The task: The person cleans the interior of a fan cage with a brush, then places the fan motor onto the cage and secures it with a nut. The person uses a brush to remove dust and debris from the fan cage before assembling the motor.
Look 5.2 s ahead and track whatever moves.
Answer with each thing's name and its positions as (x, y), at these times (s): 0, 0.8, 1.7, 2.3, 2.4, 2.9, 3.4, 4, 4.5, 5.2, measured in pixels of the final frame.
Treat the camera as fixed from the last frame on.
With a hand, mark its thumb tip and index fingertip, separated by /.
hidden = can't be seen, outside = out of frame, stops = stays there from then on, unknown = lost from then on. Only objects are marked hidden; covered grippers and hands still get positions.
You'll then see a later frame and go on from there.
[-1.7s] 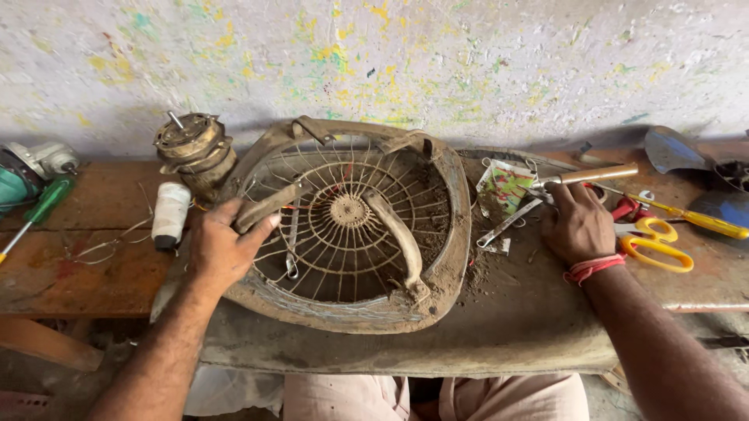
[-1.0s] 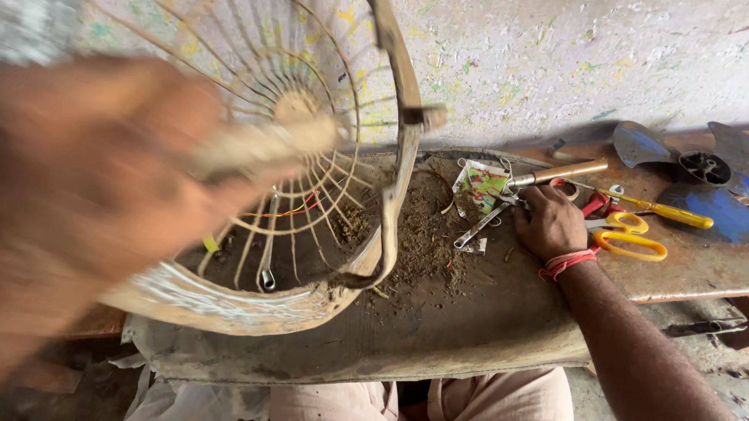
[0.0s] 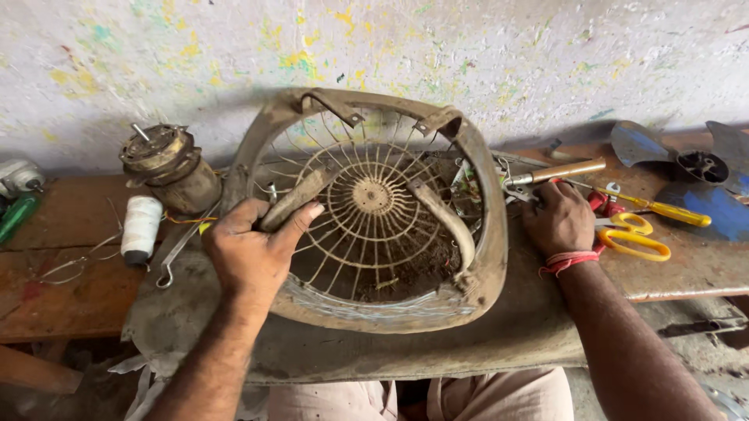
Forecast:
dusty metal fan cage: (371, 200) (370, 214) (369, 213) (368, 213) (366, 214) (317, 191) (303, 222) stops
yellow-handled scissors: (610, 226) (610, 226) (610, 226) (610, 226) (610, 226) (610, 226) (588, 220) (552, 240) (550, 245) (543, 243)
left hand: (310, 207)/(280, 228) (313, 227)/(282, 221) (284, 162)/(272, 147) (303, 168)/(269, 147) (294, 161)/(266, 147) (185, 167)/(171, 147) (186, 205)/(180, 197) (181, 225)/(161, 199) (178, 230)/(161, 204) (183, 224)/(161, 198)
right hand: (527, 202)/(535, 196) (522, 201)/(528, 190) (527, 203)/(531, 191) (529, 205)/(534, 194) (528, 206)/(533, 195) (526, 203)/(531, 194) (506, 211)/(498, 195) (460, 203)/(460, 211) (458, 217)/(455, 208) (456, 218)/(451, 202)

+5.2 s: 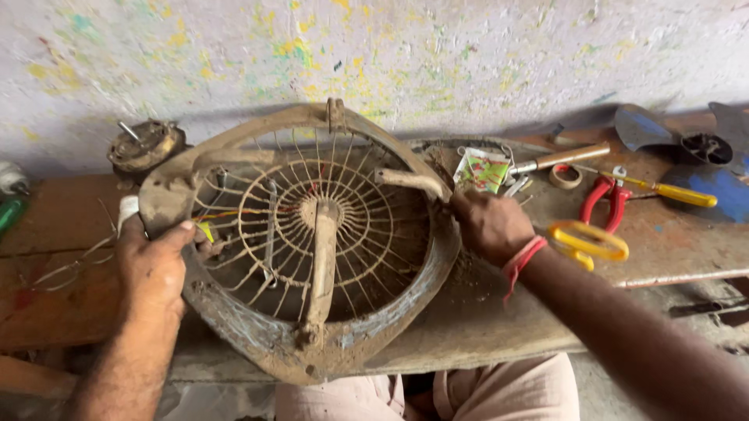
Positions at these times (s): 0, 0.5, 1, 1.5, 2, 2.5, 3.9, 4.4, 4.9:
yellow-handled scissors: (555, 235) (551, 236) (549, 227) (554, 251) (561, 266) (568, 262) (560, 258) (552, 259) (532, 216)
left hand: (188, 224)/(164, 197) (192, 221)/(168, 193) (192, 222)/(171, 196) (190, 222)/(171, 201) (189, 224)/(169, 200) (191, 223)/(168, 195) (225, 241)/(149, 199) (330, 281)/(301, 227) (331, 305)/(291, 254)
right hand: (464, 212)/(458, 196) (464, 206)/(461, 196) (464, 201)/(462, 202) (467, 218)/(467, 212) (481, 228)/(479, 220) (488, 220)/(484, 211) (462, 243)/(457, 225) (465, 261)/(451, 236) (428, 239)/(442, 240)

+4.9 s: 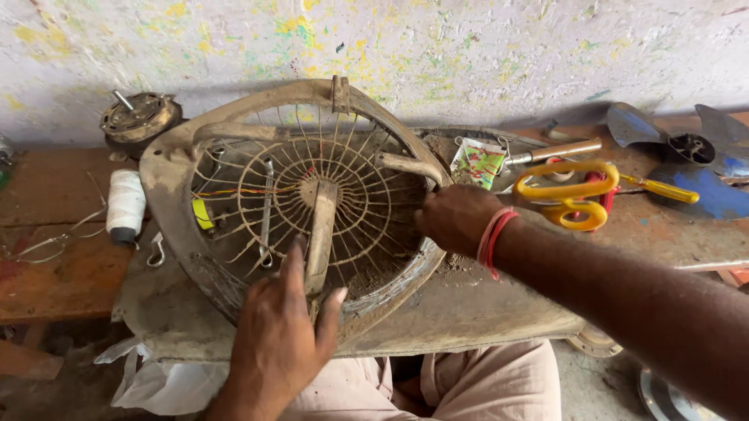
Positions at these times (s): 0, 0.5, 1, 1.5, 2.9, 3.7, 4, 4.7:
dusty metal fan cage: (315, 199) (312, 203) (314, 200) (318, 199) (328, 207) stops
yellow-handled scissors: (532, 201) (514, 184) (479, 197) (481, 201) (579, 252) (567, 290) (573, 290) (561, 285)
left hand: (335, 284)/(294, 233) (333, 291)/(299, 239) (331, 286)/(299, 233) (338, 290)/(307, 231) (342, 292)/(303, 246) (341, 296)/(303, 253) (344, 295)/(308, 251) (346, 293)/(311, 251)
right hand: (429, 223)/(442, 225) (426, 232)/(429, 237) (402, 269)/(393, 269) (378, 280)/(378, 276) (482, 208)/(471, 201) (472, 257)/(464, 236) (481, 249)/(472, 233) (472, 244)/(460, 219)

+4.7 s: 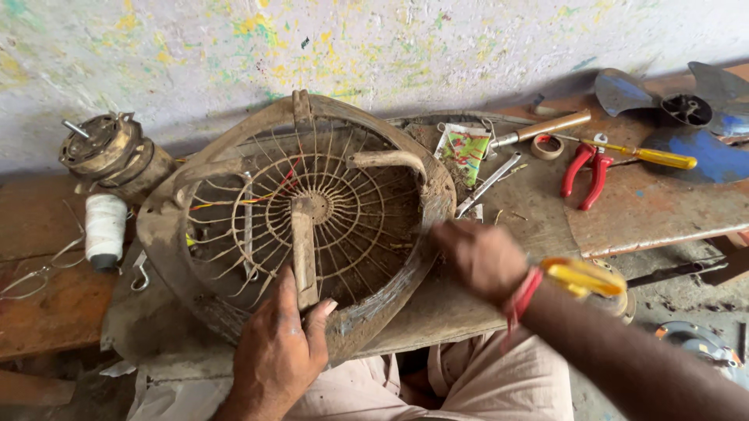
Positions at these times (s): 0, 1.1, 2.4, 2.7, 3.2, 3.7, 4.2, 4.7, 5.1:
dusty metal fan cage: (310, 214) (314, 209) (356, 188) (359, 204) (366, 204) stops
yellow-handled scissors: (552, 272) (602, 208) (608, 216) stops
rusty cylindrical fan motor: (117, 159) (117, 159) (117, 159) (117, 159) (117, 159) (133, 166) (123, 168) (13, 84) outside
left hand: (328, 301)/(289, 260) (328, 287)/(304, 289) (322, 283)/(301, 272) (310, 300)/(287, 287) (263, 259)/(234, 229) (137, 137)/(58, 137) (130, 142)/(64, 140) (24, 82)/outside outside
right hand: (459, 235)/(445, 210) (509, 180)/(513, 172) (510, 183)/(519, 165) (515, 174)/(522, 169) (515, 172)/(523, 168) (521, 175)/(529, 169) stops

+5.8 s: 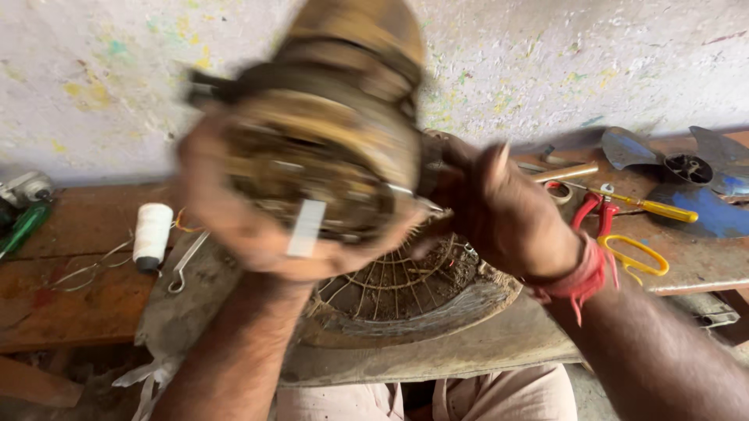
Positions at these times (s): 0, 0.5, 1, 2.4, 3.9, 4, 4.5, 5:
dusty metal fan cage: (392, 275) (392, 275) (392, 275) (392, 275) (407, 229) (406, 227) (398, 232) (399, 231)
rusty cylindrical fan motor: (334, 117) (423, 94) (394, 108) (391, 142) (387, 152) (387, 151) (391, 159) (391, 159)
left hand: (384, 146)/(264, 71) (417, 191)/(389, 143) (382, 175)/(359, 123) (390, 208)/(342, 130) (408, 208)/(372, 137) (408, 209)/(371, 137) (361, 198)/(349, 180) (375, 221)/(369, 226)
right hand: (512, 144)/(410, 144) (465, 98)/(412, 103) (393, 150)/(412, 69) (400, 192)/(396, 97) (444, 231)/(456, 220) (444, 230)/(457, 218) (445, 230)/(459, 214) (447, 233)/(461, 220)

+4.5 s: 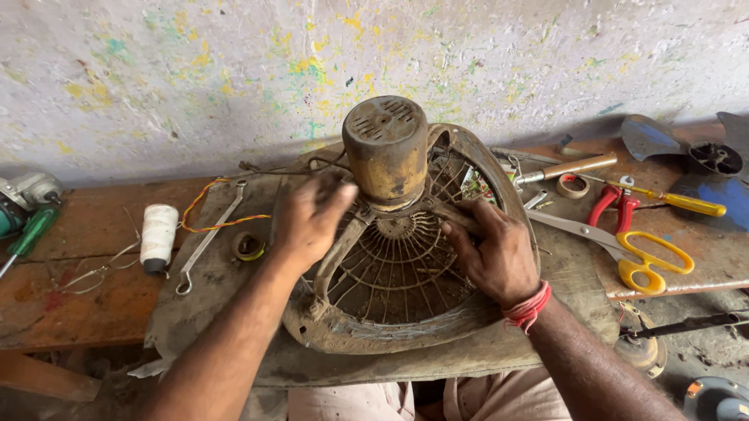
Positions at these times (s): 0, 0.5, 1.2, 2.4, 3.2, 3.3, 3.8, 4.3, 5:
left hand: (357, 193)/(345, 174) (373, 217)/(367, 222) (364, 210)/(357, 209) (371, 235)/(349, 208) (366, 237)/(353, 207) (366, 236)/(353, 211) (340, 242)/(326, 216) (331, 300)/(304, 255) (212, 288)/(200, 273)
right hand: (446, 225)/(460, 208) (448, 228)/(463, 214) (449, 233)/(461, 218) (452, 234)/(465, 215) (409, 192)/(408, 150) (405, 199)/(402, 156) (505, 157)/(506, 137) (535, 233)/(535, 226) (532, 238)/(533, 229)

